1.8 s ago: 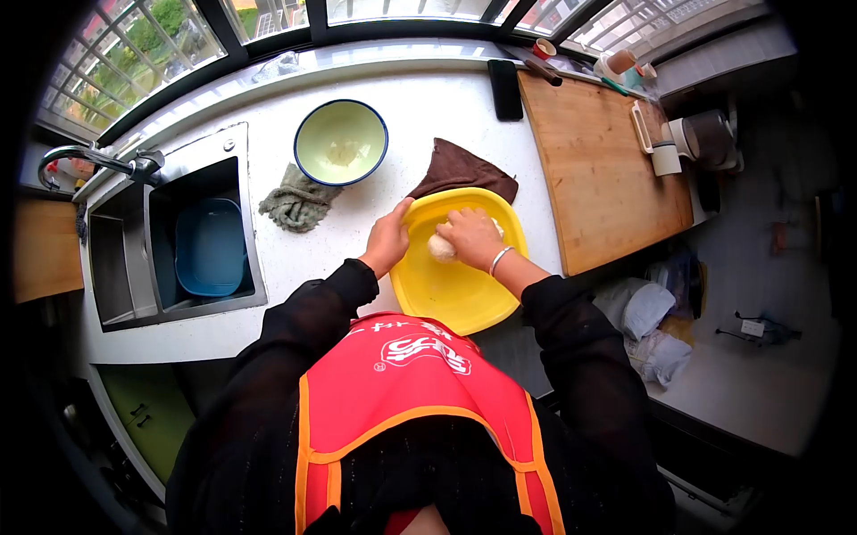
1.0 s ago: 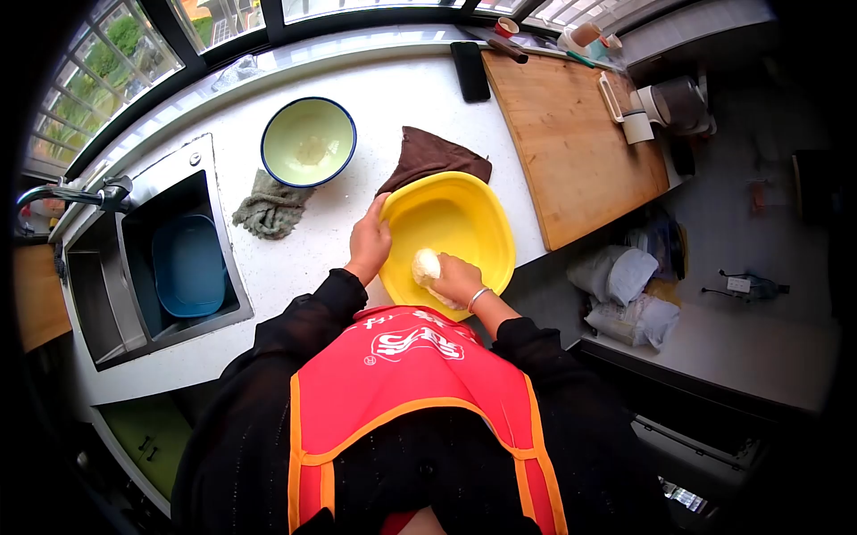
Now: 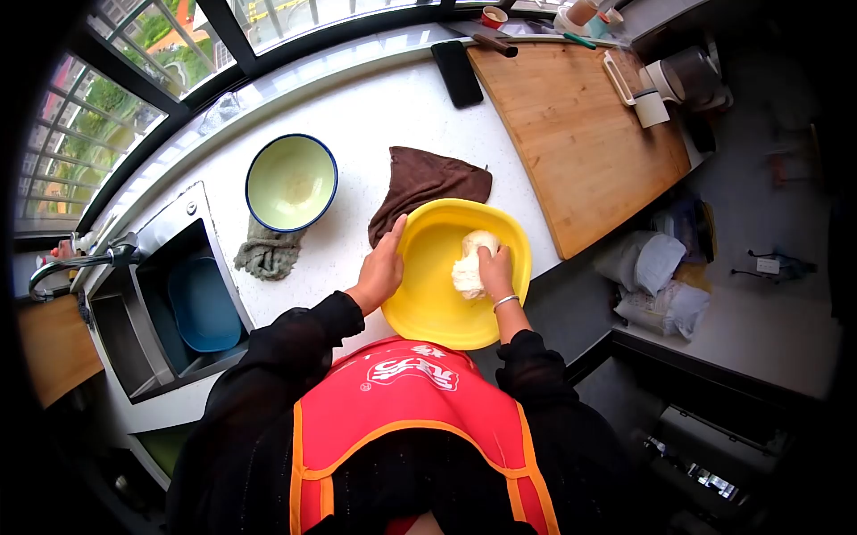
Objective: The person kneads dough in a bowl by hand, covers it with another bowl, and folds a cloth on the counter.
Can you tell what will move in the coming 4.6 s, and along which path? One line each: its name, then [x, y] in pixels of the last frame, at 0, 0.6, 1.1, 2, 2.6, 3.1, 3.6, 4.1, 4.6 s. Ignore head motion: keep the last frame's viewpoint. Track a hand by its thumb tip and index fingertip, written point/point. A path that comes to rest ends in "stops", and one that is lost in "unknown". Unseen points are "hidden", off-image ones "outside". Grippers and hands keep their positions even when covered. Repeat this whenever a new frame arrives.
yellow plastic basin: [454, 273] [468, 256] [460, 265] [457, 261] [457, 264] [467, 253] stops
lump of white dough: [474, 265] [438, 251] [450, 283] [474, 271] [462, 275] [478, 253] [478, 247] [463, 286] [457, 270]
left hand: [396, 257]/[403, 215] [403, 237]/[401, 199] [402, 240]/[400, 204] [398, 241]/[393, 205] [400, 245]/[397, 208] [407, 245]/[401, 208] [407, 239]/[403, 203] [404, 253]/[389, 219] [425, 196]/[426, 168]
right hand: [483, 246]/[492, 247] [423, 243]/[426, 226] [455, 291]/[467, 269] [479, 249]/[491, 238] [467, 271]/[476, 243] [489, 233]/[492, 228] [488, 228]/[490, 220] [468, 304]/[473, 299] [467, 281]/[464, 271]

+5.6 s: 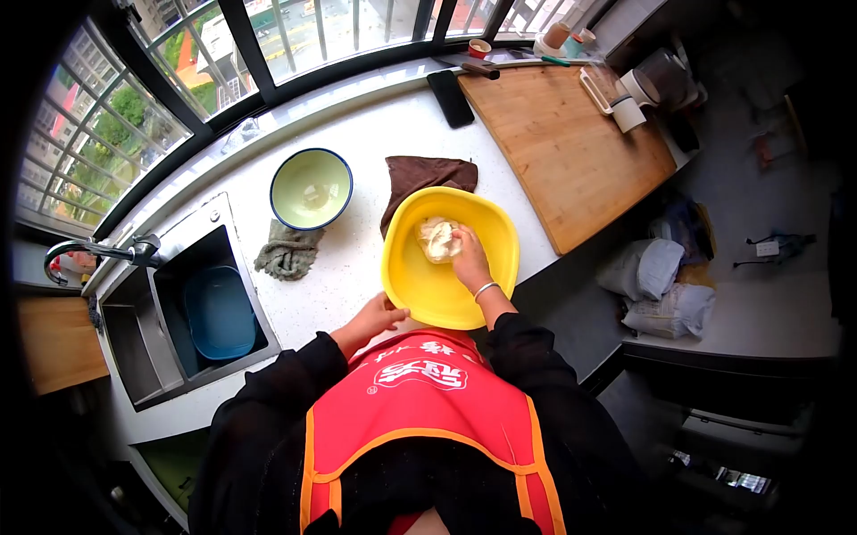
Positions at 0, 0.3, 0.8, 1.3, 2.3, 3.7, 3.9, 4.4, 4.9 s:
lump of white dough: [439, 239] [435, 241] [434, 256] [430, 254] hidden [437, 255] [436, 255] [433, 253] [447, 294]
left hand: [411, 312]/[404, 302] [402, 251]/[386, 223] [410, 288]/[394, 256] [409, 286]/[394, 260] [408, 285]/[393, 262] [409, 281]/[393, 256] [408, 282]/[392, 257] [405, 280]/[392, 255] [394, 265]/[389, 246]
right hand: [459, 250]/[453, 234] [456, 253]/[446, 240] [457, 232]/[462, 226] [443, 236]/[445, 220] [425, 242]/[424, 230] [468, 236]/[470, 225] [463, 231]/[460, 214] [424, 251]/[431, 233] [455, 315]/[458, 301]

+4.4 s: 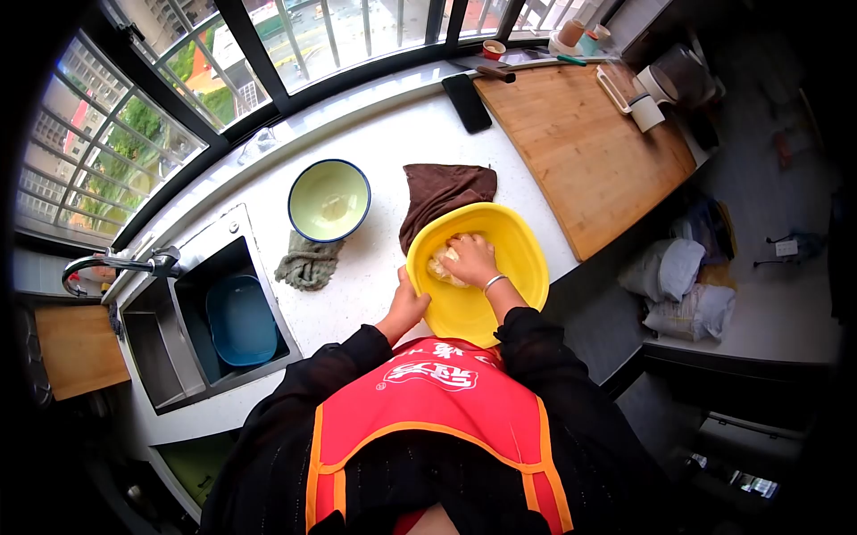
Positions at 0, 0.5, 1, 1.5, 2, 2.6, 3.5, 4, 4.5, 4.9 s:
lump of white dough: [453, 262] [467, 304] [469, 310] stops
left hand: [425, 291]/[412, 266] [414, 276]/[408, 256] [415, 276]/[410, 255] [416, 276]/[411, 255] [416, 277]/[410, 258] [415, 277]/[409, 258] [417, 276]/[410, 256] [417, 276]/[409, 256] [416, 273]/[406, 255] [408, 263]/[405, 246]
right hand: [444, 261]/[451, 243] [475, 325]/[478, 311] [456, 265]/[454, 257] [440, 296]/[435, 287] [448, 281]/[441, 267] [459, 269]/[453, 261] [490, 297]/[479, 295] [481, 288]/[470, 282] [478, 269]/[468, 258] [437, 282]/[424, 273]

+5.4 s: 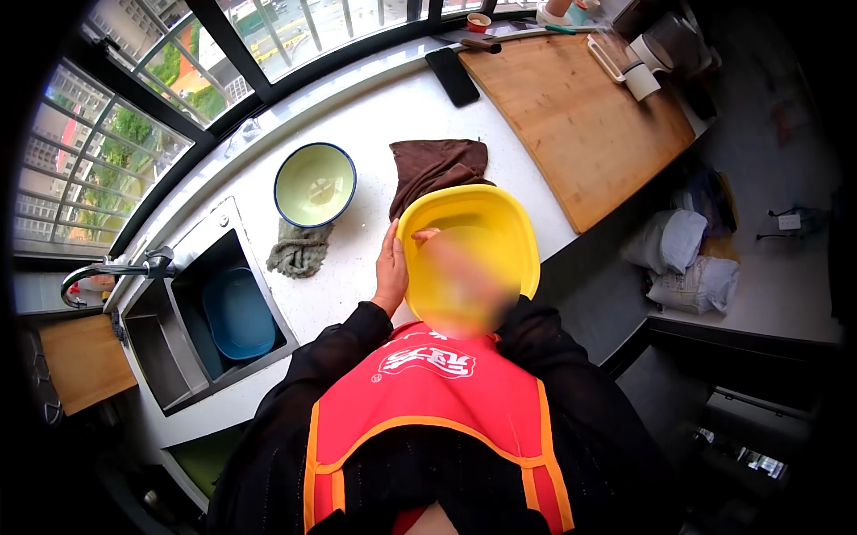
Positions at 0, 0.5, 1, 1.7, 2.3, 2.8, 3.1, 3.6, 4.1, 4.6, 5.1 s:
right hand: [430, 253]/[414, 244] [432, 278]/[413, 274] [429, 269]/[413, 260] [418, 249]/[412, 230] [452, 227]/[455, 205] [426, 248]/[416, 224] [426, 250]/[414, 226] [429, 238]/[422, 215] [431, 249]/[419, 231] [428, 237]/[417, 223] [465, 303]/[452, 286]

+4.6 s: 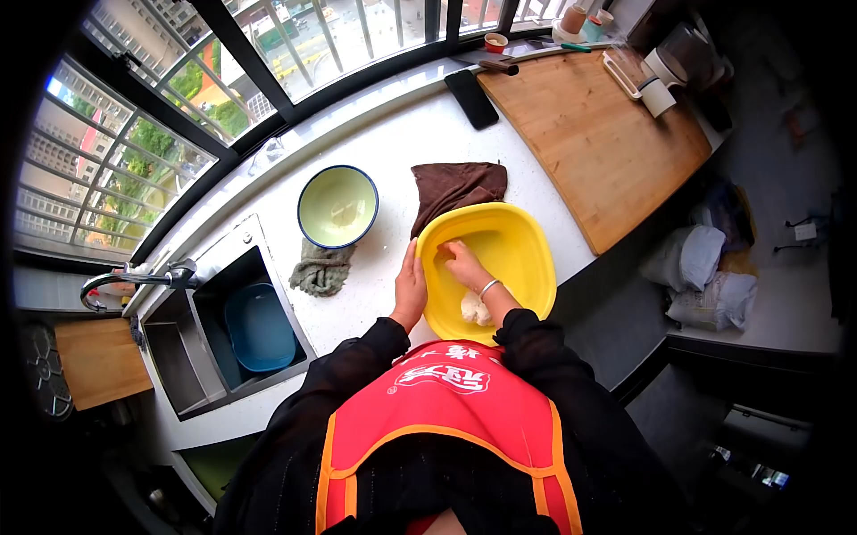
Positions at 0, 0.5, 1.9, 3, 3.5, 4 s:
yellow plastic basin: [485, 274] [485, 276] [474, 273] [470, 258] [479, 268] [482, 267]
lump of white dough: [478, 308] [475, 309] [464, 299] [475, 285] [471, 276] [493, 282]
left hand: [419, 259]/[413, 239] [427, 257]/[418, 233] [425, 237]/[428, 209] [424, 274]/[410, 247] stops
right hand: [448, 259]/[438, 246] [484, 325]/[471, 308] [469, 319]/[467, 302] [434, 263]/[442, 251] [434, 262]/[438, 250] [516, 295]/[513, 292]

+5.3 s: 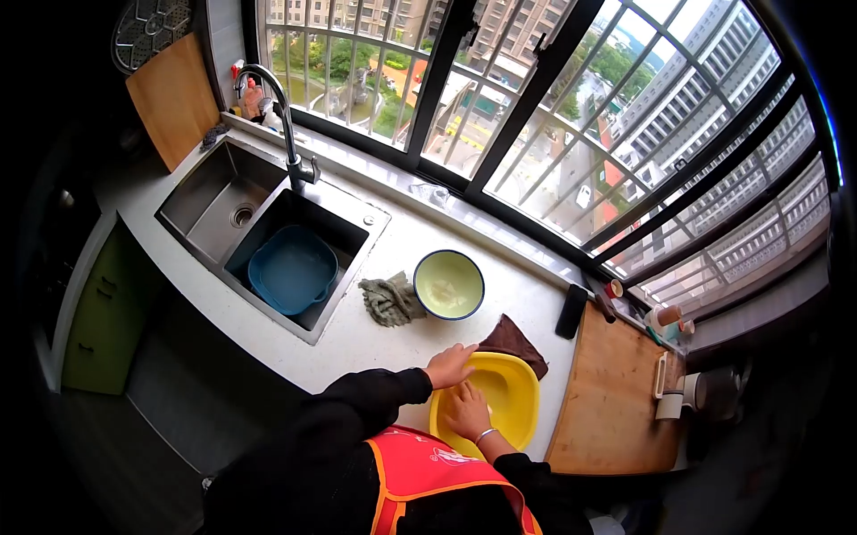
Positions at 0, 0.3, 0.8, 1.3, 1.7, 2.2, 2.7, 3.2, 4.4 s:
lump of white dough: [458, 412] [464, 410] [462, 403] [470, 418] [474, 422] [468, 395] [478, 393] [476, 421] [474, 396]
left hand: [471, 370]/[476, 345] [447, 387]/[445, 359] [456, 366]/[459, 346] stops
right hand: [445, 411]/[450, 394] [448, 397]/[452, 386] [455, 374]/[461, 368] [480, 417]/[475, 402] [479, 434]/[479, 429] [469, 393]/[471, 387] [491, 378]/[485, 365] [471, 426]/[475, 419] [465, 385]/[467, 374]

